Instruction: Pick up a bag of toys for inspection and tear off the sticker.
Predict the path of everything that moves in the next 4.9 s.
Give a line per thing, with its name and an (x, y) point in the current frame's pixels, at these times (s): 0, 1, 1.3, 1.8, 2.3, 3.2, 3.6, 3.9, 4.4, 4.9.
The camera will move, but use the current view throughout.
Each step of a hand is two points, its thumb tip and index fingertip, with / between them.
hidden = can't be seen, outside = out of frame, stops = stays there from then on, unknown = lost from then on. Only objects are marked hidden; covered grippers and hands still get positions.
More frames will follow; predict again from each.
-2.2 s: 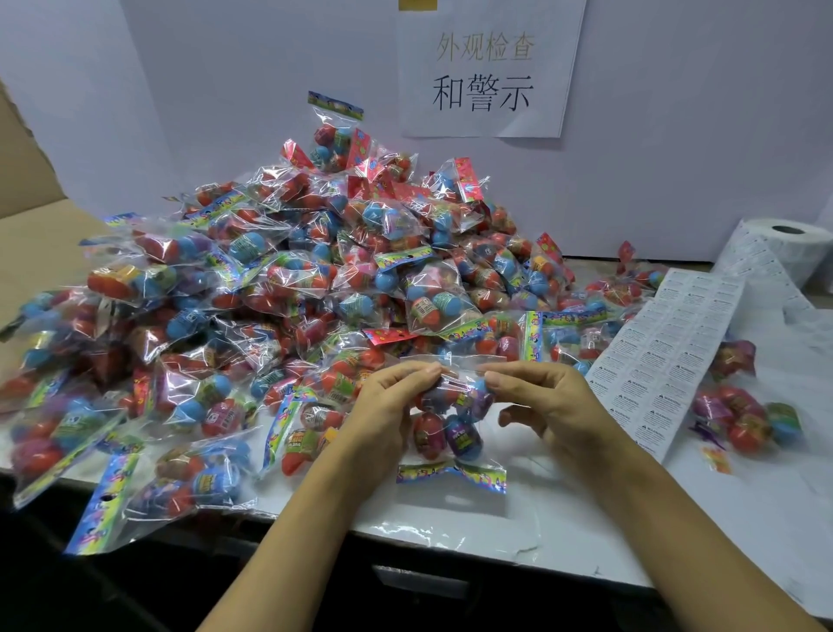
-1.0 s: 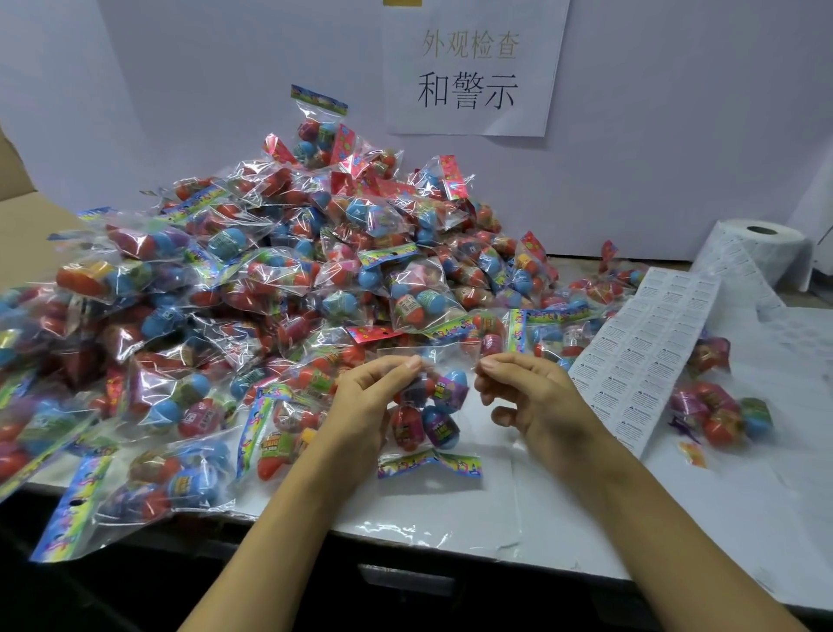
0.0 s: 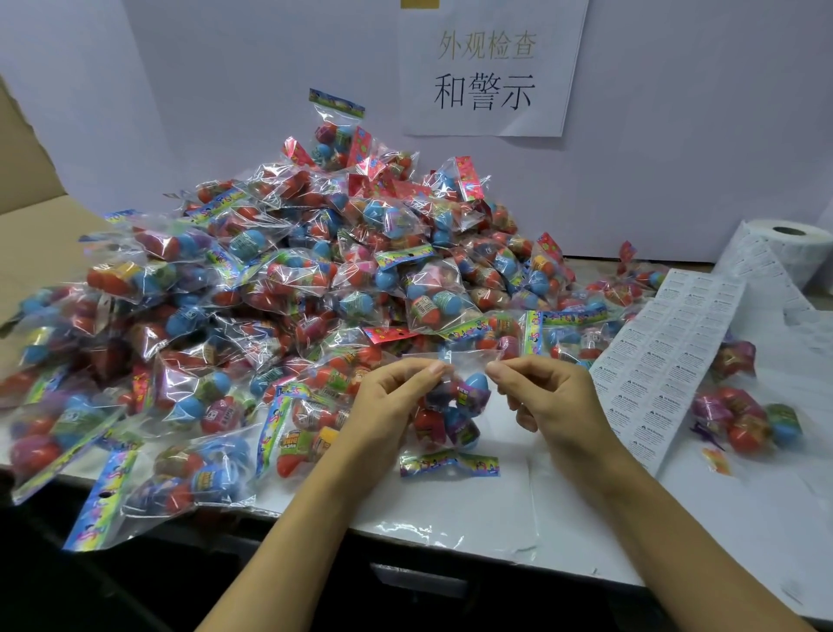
clear bag of red, blue and purple toy eggs: (449, 410) (472, 401) (455, 434) (443, 421) (450, 383) (468, 429) (453, 409) (464, 418) (470, 413) (446, 383)
left hand: (442, 364)/(458, 369) (431, 356)/(445, 368) (463, 384)/(466, 394) (440, 358)/(453, 376) (427, 353)/(421, 347) (469, 398)/(477, 399) (451, 374)/(459, 379) (454, 382)/(461, 387) (457, 383)/(459, 383) (457, 383)/(431, 372)
right hand: (489, 365)/(484, 370) (499, 353)/(499, 367) (465, 386)/(488, 395) (495, 371)/(477, 383) (462, 428)/(451, 386) (498, 353)/(479, 377) (473, 377)/(463, 387) (476, 381)/(468, 394) (482, 376)/(478, 393) (469, 380)/(470, 382)

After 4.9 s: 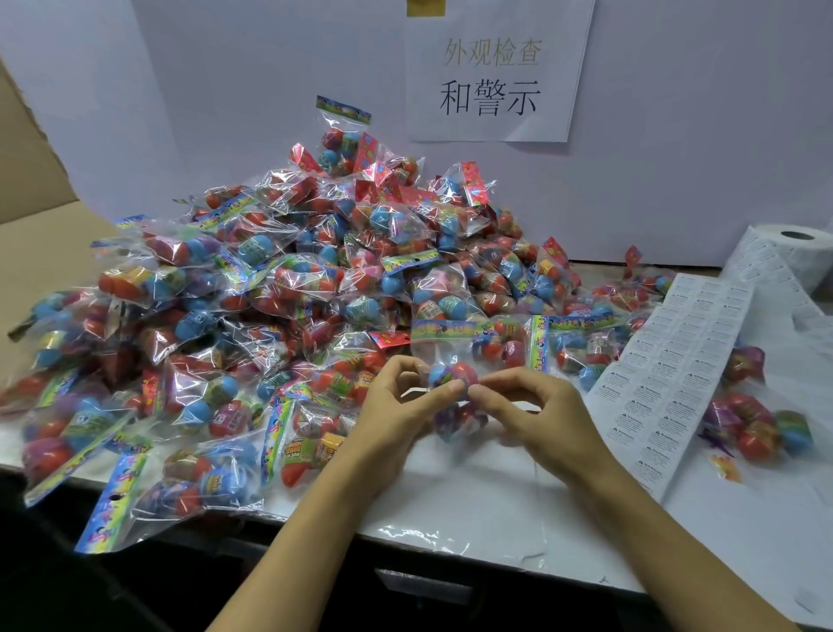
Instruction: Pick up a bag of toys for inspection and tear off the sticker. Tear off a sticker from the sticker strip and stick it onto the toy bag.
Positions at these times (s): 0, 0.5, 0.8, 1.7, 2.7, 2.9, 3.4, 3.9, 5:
clear bag of red, blue and purple toy eggs: (453, 388) (486, 357) (476, 360) (467, 401) (453, 346) stops
long white sticker strip: (672, 371) (672, 371) (672, 371) (672, 371) (696, 343) (649, 340) (651, 345) (610, 334) (613, 338)
left hand: (464, 388)/(437, 377) (454, 376)/(446, 370) (452, 375)/(454, 367) (451, 377)/(454, 376) (578, 445)/(554, 418) (537, 413)/(535, 400) (544, 412)/(536, 383) (487, 395)/(485, 365) (507, 391)/(478, 365)
right hand: (476, 386)/(476, 386) (493, 380)/(483, 359) (495, 377)/(480, 362) (485, 377)/(473, 383) (670, 323)/(605, 341) (675, 327)/(613, 342) (547, 358)/(544, 357) (526, 377)/(522, 368) (505, 374)/(504, 379)

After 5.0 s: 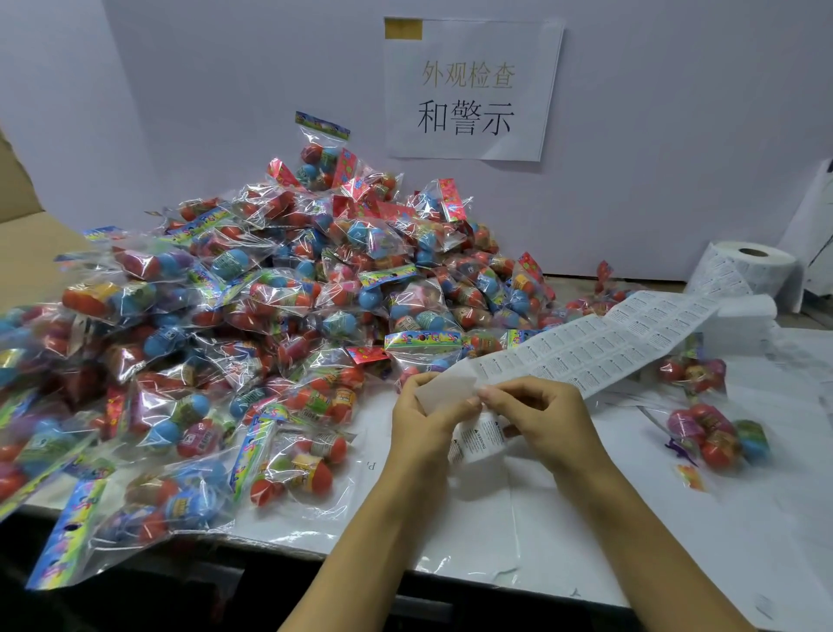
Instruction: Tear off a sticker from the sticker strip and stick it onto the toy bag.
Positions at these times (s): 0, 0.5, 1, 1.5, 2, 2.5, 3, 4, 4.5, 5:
clear bag of red, blue and purple toy eggs: (424, 362) (424, 362) (424, 362) (424, 362) (424, 362) (417, 374) (419, 379) (402, 393) stops
long white sticker strip: (579, 354) (587, 355) (644, 379) stops
small white sticker: hidden hidden hidden hidden (479, 389) (493, 374) (475, 378) (455, 411) stops
left hand: (482, 405)/(455, 380) (487, 408)/(440, 357) (528, 422)/(511, 444) (470, 381)/(494, 397) (469, 388)/(480, 406) (427, 393)/(368, 357) (448, 404)/(388, 327) (414, 364)/(426, 374) (430, 384)/(425, 371) (448, 399)/(431, 373)
right hand: (479, 388)/(479, 393) (491, 388)/(493, 402) (544, 351)/(542, 366) (469, 403)/(485, 377) (485, 397)/(481, 395) (499, 380)/(497, 382) (471, 400)/(475, 387) (471, 412)/(462, 415) stops

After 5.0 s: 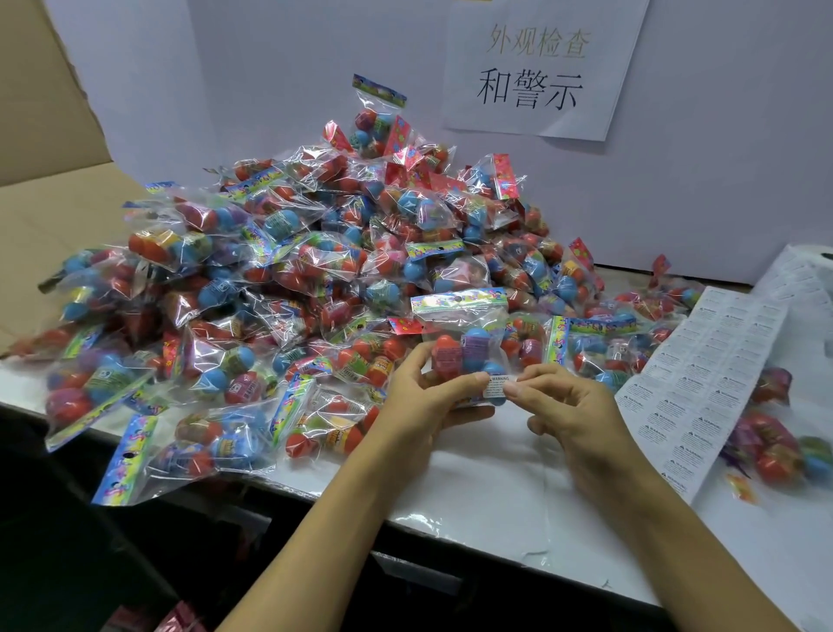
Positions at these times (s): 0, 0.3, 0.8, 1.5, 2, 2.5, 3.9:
clear bag of red, blue and purple toy eggs: (463, 352) (463, 351) (465, 350) (468, 356) (473, 358) (469, 355) (476, 374)
small white sticker: (496, 387) (496, 387) (494, 388) (494, 387) (495, 395) (493, 391) (497, 412)
left hand: (489, 377)/(472, 350) (496, 383)/(472, 345) (493, 383)/(468, 341) (494, 391)/(482, 350) (493, 383)/(487, 354) (486, 375)/(483, 353) (484, 347)/(485, 359)
right hand: (513, 388)/(505, 394) (510, 388)/(506, 396) (501, 389)/(513, 397) (509, 380)/(502, 373) (509, 381)/(503, 386) (504, 384)/(502, 383) (523, 367)/(509, 380)

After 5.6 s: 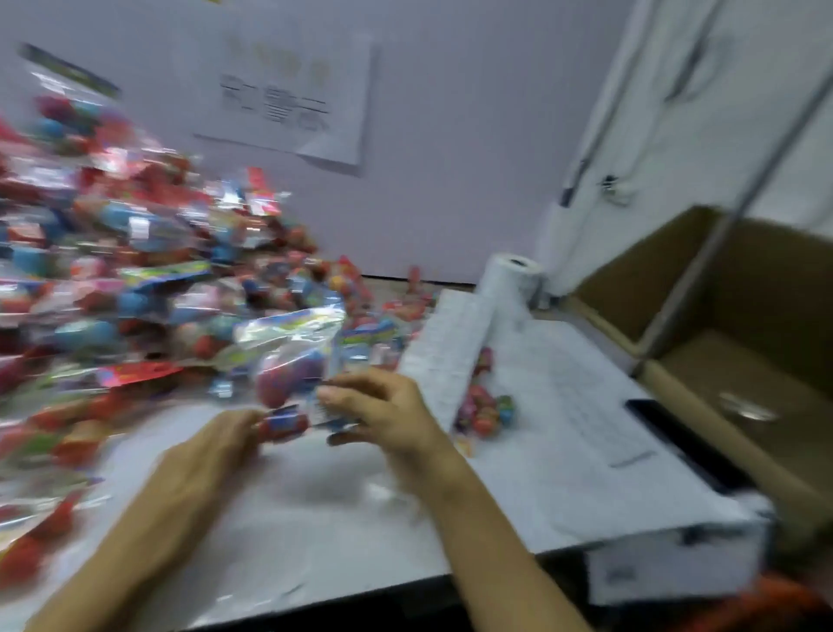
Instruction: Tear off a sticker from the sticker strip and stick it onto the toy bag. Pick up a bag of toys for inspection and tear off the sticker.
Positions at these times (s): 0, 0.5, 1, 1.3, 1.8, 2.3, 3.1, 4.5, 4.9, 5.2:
clear bag of mostly red toy eggs: (302, 365) (302, 365) (302, 365) (302, 365) (292, 375) (318, 366) (234, 410) (240, 381) (234, 386) (266, 366)

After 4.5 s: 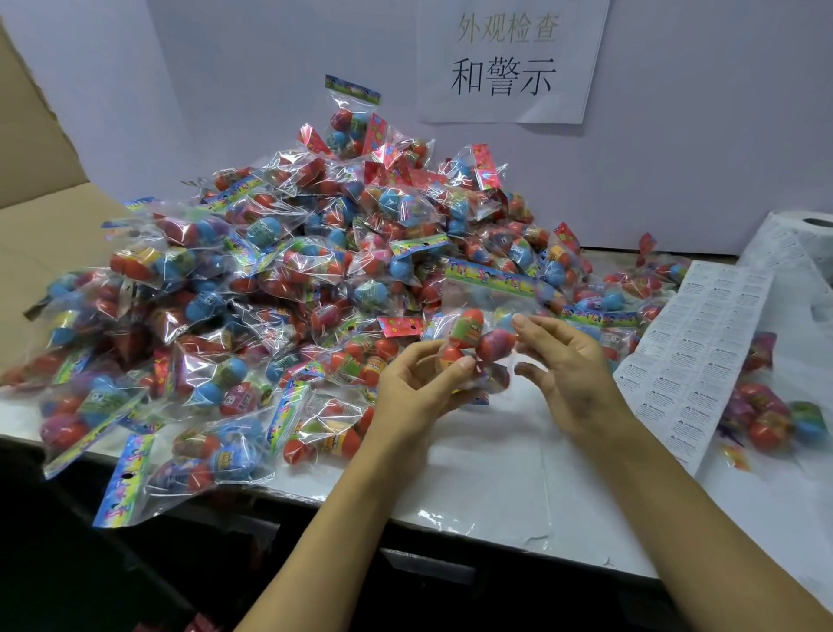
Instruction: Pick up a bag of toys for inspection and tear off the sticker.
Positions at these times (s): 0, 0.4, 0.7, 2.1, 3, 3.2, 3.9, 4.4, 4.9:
clear bag of mostly red toy eggs: (478, 339) (473, 342) (497, 328) (495, 332) (466, 356) (476, 359) (477, 393) stops
left hand: (473, 362)/(465, 347) (487, 373)/(466, 339) (478, 361)/(471, 339) (463, 364)/(466, 347) (445, 342)/(454, 353) (450, 334)/(463, 379) (460, 357)/(474, 355) (435, 337)/(461, 342) (457, 337)/(469, 347)
right hand: (515, 319)/(511, 322) (486, 331)/(481, 332) (489, 342)/(485, 334) (485, 340)/(480, 334) (502, 322)/(480, 333) (517, 312)/(496, 359) (479, 341)/(473, 365) (491, 326)/(472, 347) (493, 327)/(474, 347)

